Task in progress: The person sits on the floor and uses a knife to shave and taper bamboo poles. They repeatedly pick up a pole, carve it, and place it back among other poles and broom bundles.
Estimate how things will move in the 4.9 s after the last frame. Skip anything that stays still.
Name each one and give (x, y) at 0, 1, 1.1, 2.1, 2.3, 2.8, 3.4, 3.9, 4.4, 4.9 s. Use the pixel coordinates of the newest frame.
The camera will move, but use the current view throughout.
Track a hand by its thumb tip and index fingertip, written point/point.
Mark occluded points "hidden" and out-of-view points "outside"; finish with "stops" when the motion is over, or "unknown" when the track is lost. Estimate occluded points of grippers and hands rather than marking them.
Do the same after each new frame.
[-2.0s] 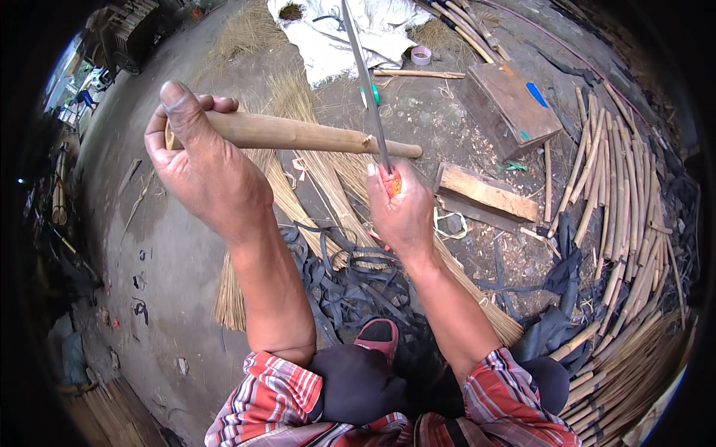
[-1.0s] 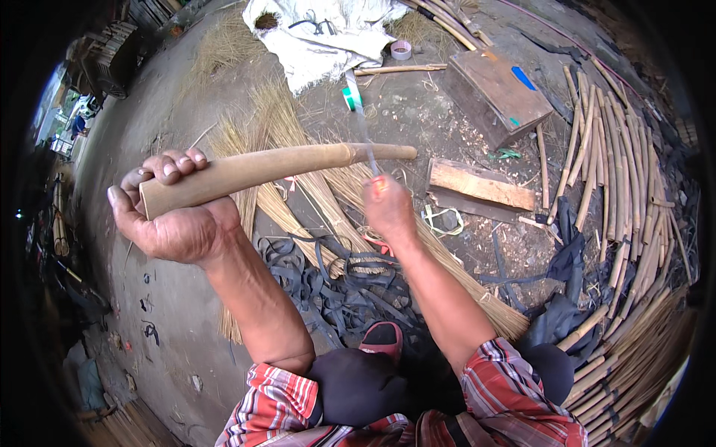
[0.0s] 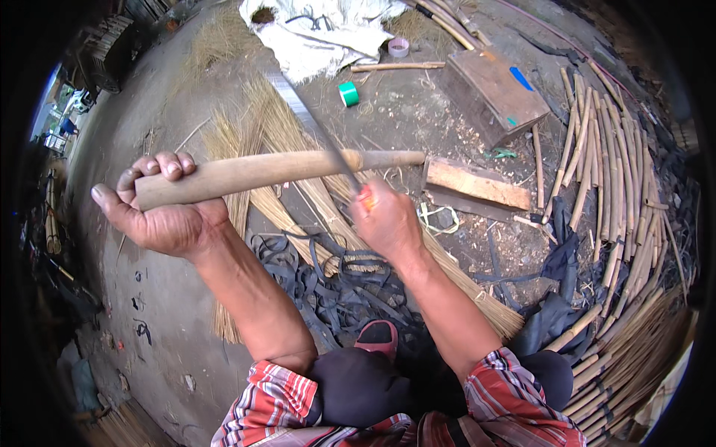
knife with orange-red handle: (328, 143) (319, 147) (332, 138) (501, 180) stops
tan bamboo pole: (285, 167) (286, 166) (292, 163) (523, 236) (495, 168) (549, 370) (590, 322) stops
pinkish-tan bamboo pole: hidden hidden hidden (585, 184) (585, 184) (585, 184) (589, 170) (593, 167) (556, 150) (556, 150)
left hand: (93, 208)/(138, 178) (92, 209)/(129, 163) (89, 214)/(127, 151) outside outside/(451, 6) (509, 170)/(497, 167) (474, 158)/(464, 159) (479, 161)/(473, 160) (477, 165)/(471, 166) (477, 166)/(471, 167)
right hand: (355, 197)/(369, 203) (368, 199)/(377, 204) (371, 190)/(381, 193) (510, 260)/(535, 213) (535, 302)/(550, 285) (545, 371)/(561, 374) (571, 214)/(579, 219) (577, 203)/(574, 208) (560, 175)/(566, 181) (565, 176)/(561, 184)

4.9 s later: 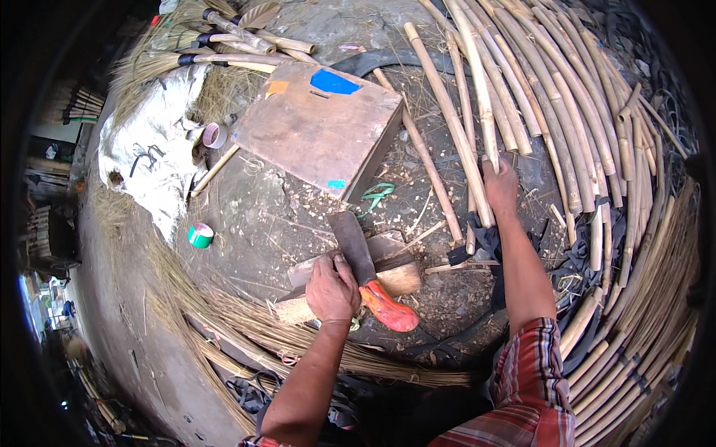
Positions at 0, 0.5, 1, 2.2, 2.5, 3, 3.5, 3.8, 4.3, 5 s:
slim pale bamboo pole: (480, 84) (433, 83) (439, 100) stops
weathered tan bamboo pole: (492, 89) (492, 89) (481, 76) (494, 95) (519, 118) (613, 272) (553, 375) (579, 347) stops
grey-tan bamboo pole: hidden hidden hidden hidden hidden hidden (566, 130) (566, 130) (547, 116) (335, 365)
left hand: (337, 258)/(335, 258) (340, 258)/(336, 261) (342, 258)/(337, 261) (344, 257)/(340, 262) (343, 256)/(339, 260) (340, 254)/(336, 256) (339, 255)/(336, 256) (341, 255)/(337, 256) (343, 256)/(339, 257) (152, 285)/(186, 242)
right hand: (485, 156)/(486, 163) (501, 143)/(526, 130) (486, 159)/(502, 151) (510, 168)/(520, 167) (515, 205)/(514, 209) (586, 313)/(591, 306) (555, 378)/(569, 379) (578, 257)/(597, 245) (555, 203)/(572, 194) (468, 363)/(475, 348)

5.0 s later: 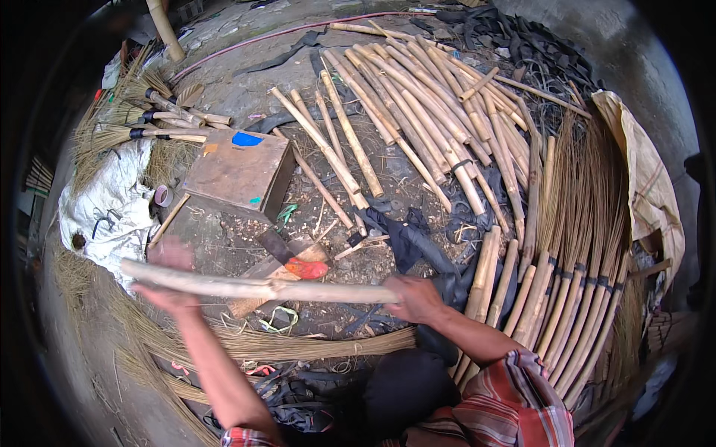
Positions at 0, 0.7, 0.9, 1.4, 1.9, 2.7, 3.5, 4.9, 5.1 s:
knife with orange-red handle: (286, 258) (293, 249) (279, 237) (175, 351) (185, 331) (163, 328) (210, 305) (222, 308) (191, 324)
grey-tan bamboo pole: (266, 289) (144, 324) (139, 318) (135, 364) (162, 408) (160, 420) (167, 400) (175, 398) (180, 398)
right hand: (386, 305)/(385, 289) (304, 265)/(310, 259) (312, 272)/(319, 261) (228, 388)/(240, 375) (237, 377)/(249, 371) (221, 385)/(241, 384) (259, 355)/(277, 350) (258, 345)/(276, 342) (247, 355)/(266, 351)

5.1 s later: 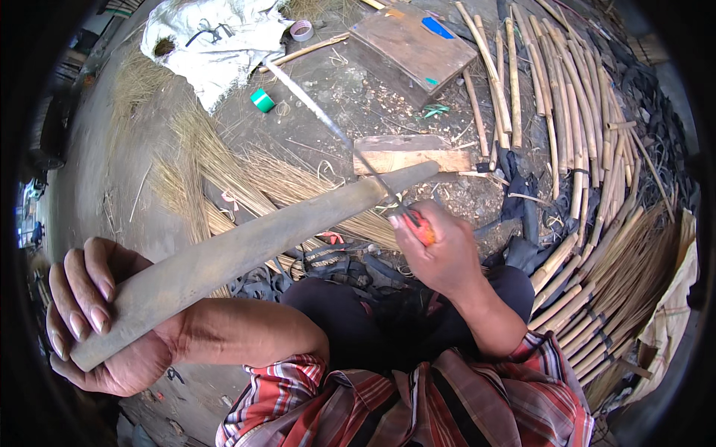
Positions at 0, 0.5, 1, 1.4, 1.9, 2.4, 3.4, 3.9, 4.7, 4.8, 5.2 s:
knife with orange-red handle: (352, 151) (375, 150) (397, 136) (363, 143) (349, 160) (401, 153) (375, 156) (423, 167) (413, 197) stops
grey-tan bamboo pole: (280, 231) (290, 230) (298, 241) (280, 235) (289, 251) (301, 240) (312, 259) (275, 254) (469, 134) (535, 182) (520, 326)
left hand: (62, 365)/(75, 358) (66, 380)/(86, 390) (83, 409)/(110, 415) (66, 380)/(72, 374) unknown
right hand: (405, 213)/(419, 218) (408, 213)/(421, 218) (419, 212)/(433, 220) (409, 232)/(420, 228) (410, 222)/(424, 228) (414, 205)/(428, 214) (407, 219)/(422, 224) (445, 207)/(456, 204) (507, 251)/(516, 241) (522, 271)/(526, 269) (520, 337)/(532, 340)

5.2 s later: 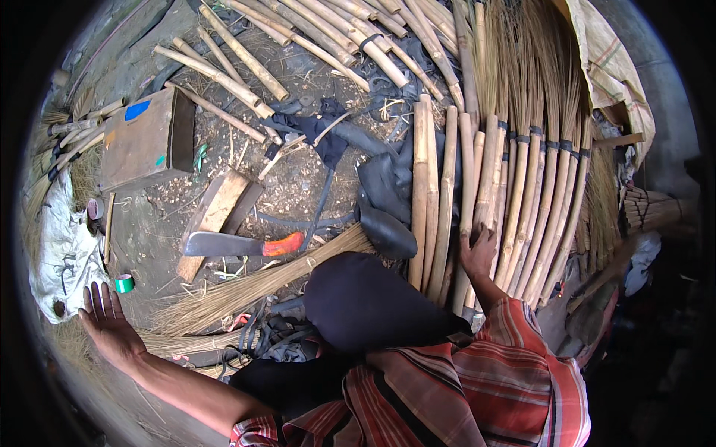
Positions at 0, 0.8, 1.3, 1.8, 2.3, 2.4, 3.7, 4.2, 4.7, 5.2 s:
knife with orange-red handle: (244, 245) (244, 245) (244, 245) (244, 245) (244, 245) (244, 245) (182, 262) (189, 225) (199, 203) (190, 233)
grey-tan bamboo pole: (465, 212) (448, 191) stops
dark bamboo pole with brown patch: (467, 61) (468, 56) (467, 42) (260, 54) (99, 335) (97, 345) (150, 359) (153, 350) (162, 350) (153, 313)
left hand: (79, 312)/(87, 288) (89, 314)/(98, 298) (92, 295)/(102, 280) (96, 297)/(96, 283) (152, 296)/(148, 285) (145, 301)/(143, 290) unknown
right hand: (466, 232)/(481, 222) (468, 120)/(474, 123) (460, 106)/(474, 105) (407, 102)/(409, 84) (248, 226)/(234, 177) (258, 235)/(246, 189) (235, 265)/(236, 252) (233, 237)/(241, 229) (242, 226)/(249, 218) (231, 239)/(238, 231)

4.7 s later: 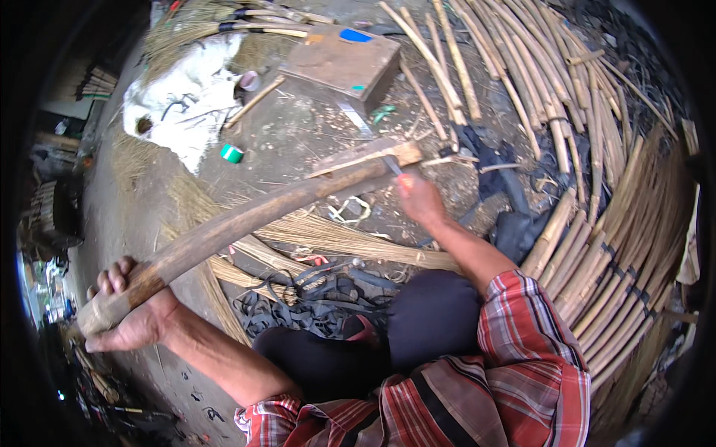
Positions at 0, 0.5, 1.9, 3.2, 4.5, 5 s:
knife with orange-red handle: (375, 143) (349, 158) (377, 141) (362, 165) (398, 168) (398, 168)
dark bamboo pole with brown patch: (241, 221) (258, 192) (243, 223) (256, 242) (513, 166) (557, 286)
left hand: (94, 352)/(96, 291) (79, 323)/(83, 287) (94, 342)/(94, 304) (88, 354)/(91, 341) (103, 226)/(125, 190) (151, 172)/(173, 152)
right hand: (395, 187)/(402, 186) (379, 190)/(386, 189) (398, 186)/(406, 186) (397, 194)/(403, 186) (502, 232)/(513, 226) (539, 308)/(559, 304)

